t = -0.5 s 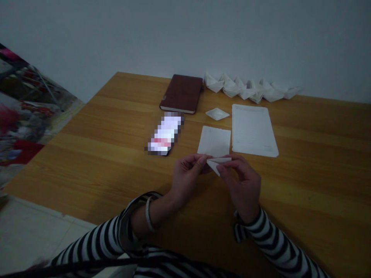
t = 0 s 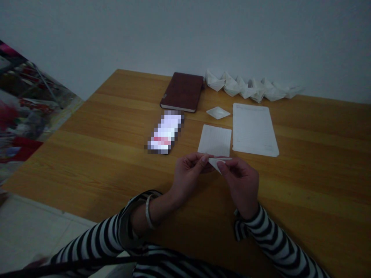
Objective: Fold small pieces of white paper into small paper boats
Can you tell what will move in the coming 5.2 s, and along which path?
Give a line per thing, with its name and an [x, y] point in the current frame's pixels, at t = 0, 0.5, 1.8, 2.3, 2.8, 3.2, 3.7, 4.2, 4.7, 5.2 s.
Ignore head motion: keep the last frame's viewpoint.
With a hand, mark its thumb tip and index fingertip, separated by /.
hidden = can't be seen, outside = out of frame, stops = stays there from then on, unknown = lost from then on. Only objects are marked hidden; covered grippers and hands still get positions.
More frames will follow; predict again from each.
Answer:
small folded white paper: [218, 163] [220, 165] [220, 167] [221, 167] [222, 167] [223, 165] [223, 166] [226, 165] [226, 163] [222, 165]
left hand: [212, 157]/[214, 160] [214, 158]/[217, 160] [218, 161]/[215, 159] [219, 163]/[216, 163] [219, 163]/[215, 162] [212, 156]/[213, 159] [215, 160]/[213, 167] [213, 158]/[216, 161] [211, 153]/[215, 164] [210, 153]/[211, 172]
right hand: [219, 163]/[221, 167] [220, 162]/[224, 167] [218, 165]/[219, 159] [219, 164]/[219, 160] [220, 164]/[220, 161] [222, 163]/[221, 160] [221, 163]/[220, 161] [226, 160]/[224, 158] [226, 160]/[224, 158] [222, 162]/[220, 160]

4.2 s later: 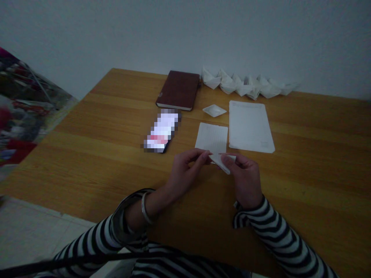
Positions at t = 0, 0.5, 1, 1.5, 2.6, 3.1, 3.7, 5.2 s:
small folded white paper: [222, 161] [222, 160] [218, 162] [216, 158] [214, 156] [195, 142] [208, 151] [205, 147]
left hand: [209, 155]/[212, 158] [207, 150]/[212, 161] [205, 151]/[208, 169] [209, 156]/[201, 171] [210, 158]/[204, 169] [200, 148]/[194, 131] [210, 165]/[214, 158] [206, 160]/[203, 162]
right hand: [222, 157]/[220, 155] [222, 157]/[220, 155] [218, 159]/[216, 157] [216, 159]/[209, 162] [212, 163]/[215, 149] [224, 158]/[232, 143] [218, 163]/[220, 148] [214, 164]/[227, 139]

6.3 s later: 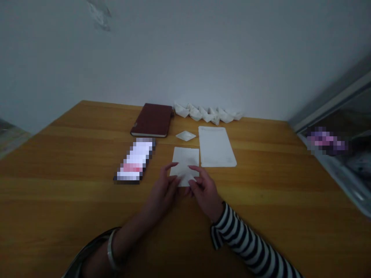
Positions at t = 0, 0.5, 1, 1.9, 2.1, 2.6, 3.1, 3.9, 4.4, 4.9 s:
small folded white paper: [184, 175] [191, 176] [185, 177] [183, 189] [187, 179] [187, 178] [189, 175] [187, 173] stops
left hand: [180, 179]/[178, 166] [183, 182]/[184, 177] [181, 176]/[180, 169] [182, 182]/[180, 168] [185, 183]/[184, 165] [178, 184]/[182, 185] [183, 180]/[182, 178] [183, 177]/[177, 170] [184, 179]/[181, 167] [179, 178]/[180, 167]
right hand: [189, 180]/[188, 168] [189, 180]/[186, 170] [185, 186]/[183, 171] [183, 194]/[179, 189] [193, 187]/[186, 183] [194, 187]/[190, 186] [191, 183]/[192, 185] [190, 178]/[197, 172] [186, 181]/[193, 169] [196, 175]/[195, 162]

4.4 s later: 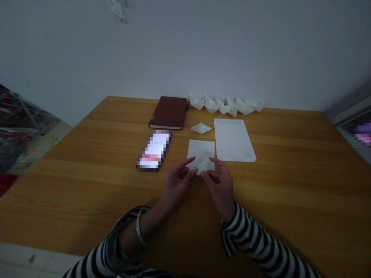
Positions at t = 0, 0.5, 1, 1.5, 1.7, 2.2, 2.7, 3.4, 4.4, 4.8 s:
small folded white paper: [202, 164] [202, 163] [201, 164] [203, 175] [201, 176] [198, 178] [202, 179] [204, 179] [206, 167] [204, 167]
left hand: [199, 170]/[196, 159] [195, 169]/[196, 158] [199, 172]/[196, 174] [200, 171]/[200, 169] [194, 167]/[199, 169] [200, 173]/[202, 184] [200, 175]/[202, 183] [203, 180]/[204, 182] [203, 181]/[204, 167] [196, 166]/[199, 180]
right hand: [201, 172]/[209, 161] [212, 167]/[211, 154] [202, 175]/[201, 184] [206, 172]/[204, 170] [206, 174]/[203, 173] [206, 177]/[201, 174] [204, 175]/[205, 179] [205, 174]/[204, 178] [207, 170]/[204, 160] [209, 170]/[206, 161]

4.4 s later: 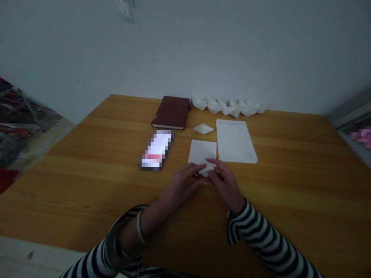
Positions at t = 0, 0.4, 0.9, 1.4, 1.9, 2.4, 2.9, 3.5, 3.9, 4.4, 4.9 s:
small folded white paper: [208, 168] [206, 167] [204, 166] [203, 170] [201, 173] [203, 174] [203, 172] [204, 169] [205, 170] [207, 168] [203, 165]
left hand: [204, 181]/[206, 167] [198, 166]/[201, 179] [198, 167]/[197, 159] [201, 175]/[199, 154] [196, 166]/[192, 159] [199, 171]/[200, 167] [202, 183]/[204, 166] [202, 180]/[203, 163] [204, 182]/[204, 166] [199, 175]/[201, 172] [194, 167]/[195, 165]
right hand: [209, 171]/[206, 160] [211, 170]/[208, 161] [208, 172]/[206, 172] [207, 174]/[205, 166] [208, 175]/[202, 163] [210, 173]/[205, 161] [204, 185]/[203, 162] [208, 181]/[206, 159] [205, 180]/[205, 173] [209, 180]/[212, 174] [213, 172]/[214, 171]

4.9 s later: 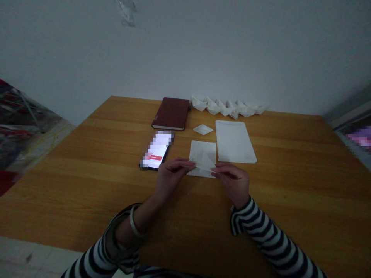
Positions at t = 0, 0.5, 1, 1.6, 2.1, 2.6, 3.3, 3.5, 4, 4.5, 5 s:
small folded white paper: [203, 164] [207, 167] [206, 165] [204, 168] [205, 171] [202, 169] [202, 169] [201, 175] [207, 169] [207, 173] [203, 176]
left hand: [194, 167]/[195, 165] [206, 175]/[202, 174] [201, 168]/[196, 154] [198, 165]/[201, 162] [203, 175]/[204, 166] [198, 174]/[197, 164] [199, 175]/[200, 176] [198, 173]/[197, 176] [204, 177]/[203, 169] [205, 176]/[210, 175] [201, 183]/[208, 173]
right hand: [213, 172]/[214, 171] [205, 172]/[212, 174] [209, 168]/[214, 154] [213, 168]/[211, 152] [211, 173]/[208, 165] [208, 175]/[205, 167] [204, 176]/[202, 178] [207, 173]/[204, 177] [211, 169]/[212, 155] [210, 170]/[211, 154] [199, 181]/[200, 161]

